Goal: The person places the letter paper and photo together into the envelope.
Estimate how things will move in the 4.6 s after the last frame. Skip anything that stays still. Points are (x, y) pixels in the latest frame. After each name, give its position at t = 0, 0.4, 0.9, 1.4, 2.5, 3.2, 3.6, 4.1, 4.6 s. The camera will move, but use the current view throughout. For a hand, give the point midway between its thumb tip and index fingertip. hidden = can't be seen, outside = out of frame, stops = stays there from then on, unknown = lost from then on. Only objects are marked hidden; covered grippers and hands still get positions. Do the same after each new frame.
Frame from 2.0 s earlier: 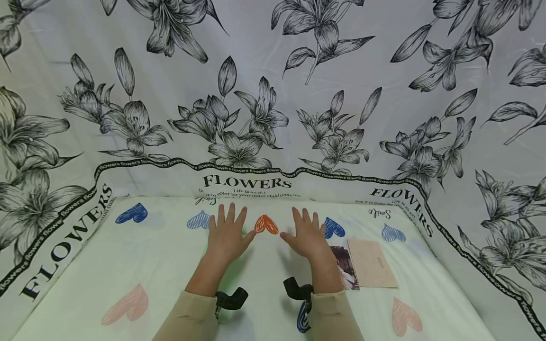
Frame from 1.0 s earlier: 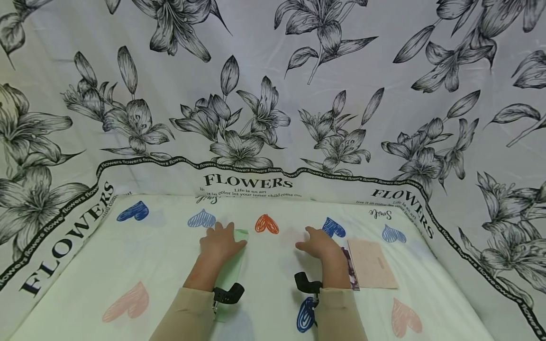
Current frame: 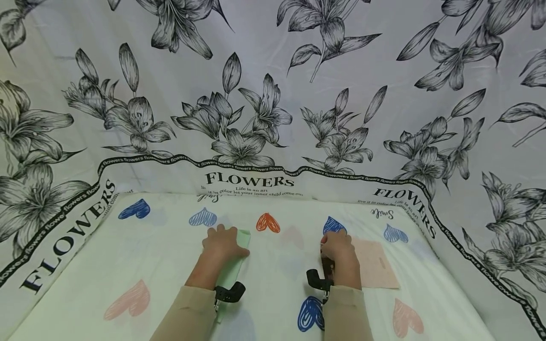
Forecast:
light green envelope: (229, 270) (220, 269) (221, 260) (224, 254) stops
photo: (331, 263) (322, 254) (303, 233) (293, 228) (287, 240) (283, 246) (277, 247) (272, 248) (272, 247)
left hand: (235, 246) (242, 247) (246, 247) (247, 244) (253, 245) (250, 249) stops
right hand: (318, 251) (319, 235) (315, 220) (306, 219) (296, 224) (294, 237) (294, 241) (287, 250) (297, 250)

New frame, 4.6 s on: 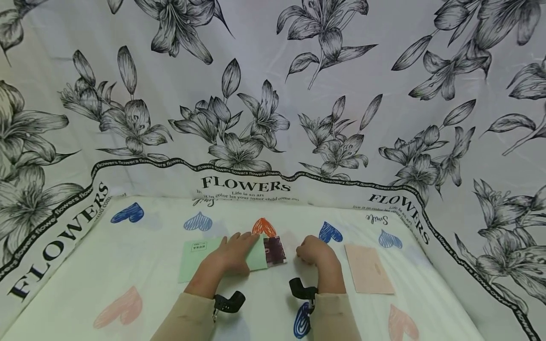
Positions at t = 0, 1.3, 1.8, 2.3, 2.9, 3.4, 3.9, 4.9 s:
right hand: (294, 255) (273, 261) (284, 256) (267, 261) (267, 260) (272, 256) (262, 259) (288, 241)

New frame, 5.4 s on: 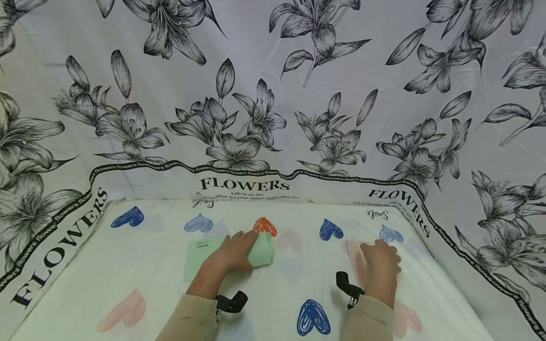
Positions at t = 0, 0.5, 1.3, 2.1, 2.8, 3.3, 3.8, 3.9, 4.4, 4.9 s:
pink letter paper: (367, 263) (366, 265) (366, 259) (347, 249) (330, 241) (310, 239) (299, 240) (297, 240) (293, 246) (290, 248)
right hand: (363, 248) (367, 270) (378, 255) unknown

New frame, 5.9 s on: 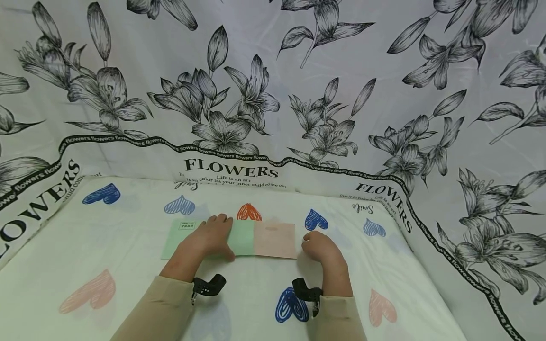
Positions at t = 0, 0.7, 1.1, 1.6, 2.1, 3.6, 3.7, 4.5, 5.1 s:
light green envelope: (210, 238) (211, 238) (211, 238) (211, 238) (212, 238) (222, 235) (222, 235) (224, 233) (218, 233)
left hand: (226, 241) (227, 241) (227, 241) (227, 241) (229, 241) (235, 236) stops
right hand: (297, 243) (289, 249) (288, 248) (279, 249) (281, 254) (280, 233) stops

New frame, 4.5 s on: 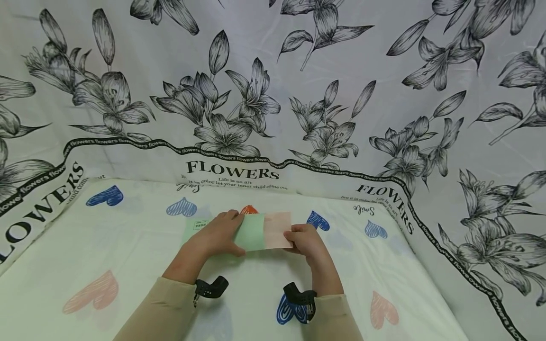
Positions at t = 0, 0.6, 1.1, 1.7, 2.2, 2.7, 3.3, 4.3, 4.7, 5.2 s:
right hand: (278, 234) (278, 237) (278, 235) (278, 237) (272, 242) (268, 243) (265, 246) (265, 243) (263, 243) (260, 245)

